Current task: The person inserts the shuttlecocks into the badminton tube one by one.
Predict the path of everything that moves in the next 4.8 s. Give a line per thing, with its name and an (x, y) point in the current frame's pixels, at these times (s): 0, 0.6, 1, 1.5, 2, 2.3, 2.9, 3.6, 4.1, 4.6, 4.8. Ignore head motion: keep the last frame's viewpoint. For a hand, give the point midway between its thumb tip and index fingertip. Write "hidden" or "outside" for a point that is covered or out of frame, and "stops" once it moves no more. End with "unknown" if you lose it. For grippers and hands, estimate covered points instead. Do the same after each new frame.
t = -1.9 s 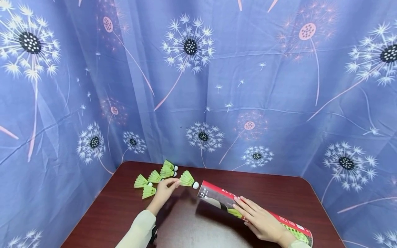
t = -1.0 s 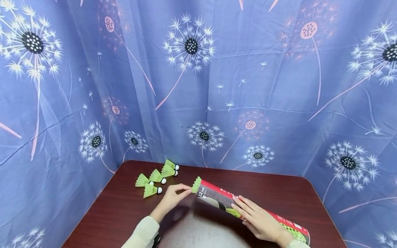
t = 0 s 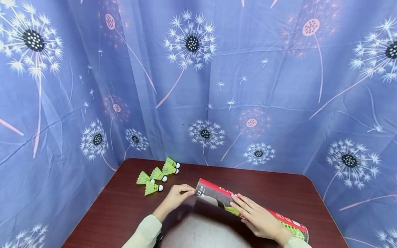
yellow-green shuttlecock: (153, 188) (153, 188) (153, 188) (153, 188) (153, 188) (153, 188) (154, 189) (170, 184) (183, 184) (189, 186) (190, 188)
left hand: (197, 192) (192, 189) (176, 183) (150, 177) (147, 186) (148, 189) (150, 190) (165, 185) (178, 185) (187, 188) (188, 190)

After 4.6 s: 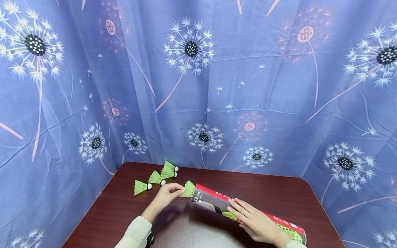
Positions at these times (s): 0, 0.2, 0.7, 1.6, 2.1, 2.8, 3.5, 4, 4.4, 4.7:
yellow-green shuttlecock: (141, 187) (141, 187) (141, 187) (141, 187) (141, 187) (141, 187) (143, 186) (141, 188) (155, 183) (167, 183)
left hand: (186, 191) (187, 193) (189, 195) (194, 198) (187, 195) (146, 180) (137, 189) (137, 190) (149, 187) (161, 187)

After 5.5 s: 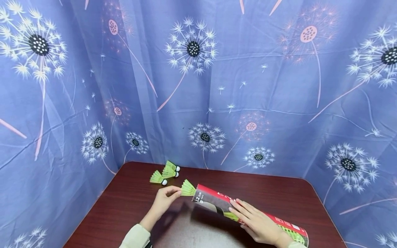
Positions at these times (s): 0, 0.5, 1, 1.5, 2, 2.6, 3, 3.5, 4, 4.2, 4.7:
left hand: (184, 192) (189, 194) (193, 196) (194, 196) (193, 199) (187, 193) (168, 178) (153, 171) (154, 176) (154, 178) (155, 183)

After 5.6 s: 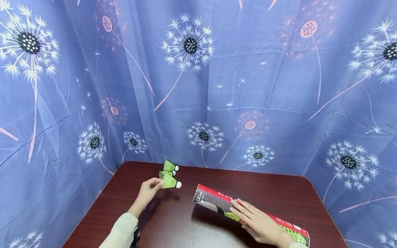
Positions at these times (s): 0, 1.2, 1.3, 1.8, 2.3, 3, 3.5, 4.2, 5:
yellow-green shuttlecock: (170, 182) (191, 192) (191, 193) (194, 192) hidden hidden hidden hidden hidden
left hand: (165, 183) (189, 196) (189, 196) (195, 197) (195, 198) (186, 190) (169, 179) (164, 177) (167, 180)

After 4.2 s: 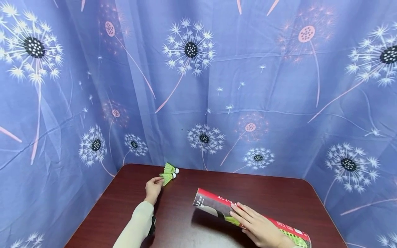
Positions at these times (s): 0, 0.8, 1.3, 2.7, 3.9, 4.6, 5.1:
yellow-green shuttlecock: (167, 178) (169, 180) (176, 181) (191, 191) (194, 193) hidden hidden
left hand: (164, 179) (167, 183) (172, 184) (188, 196) (194, 198) (194, 199) (190, 195)

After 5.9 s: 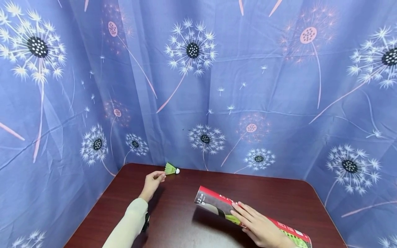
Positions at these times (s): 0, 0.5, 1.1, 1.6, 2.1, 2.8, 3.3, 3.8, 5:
yellow-green shuttlecock: (171, 169) (171, 169) (171, 169) (172, 171) (170, 174) (170, 178) (176, 182) (189, 191) (192, 195)
left hand: (167, 174) (164, 173) (167, 169) (169, 173) (168, 178) (167, 181) (171, 186) (183, 194) (190, 199)

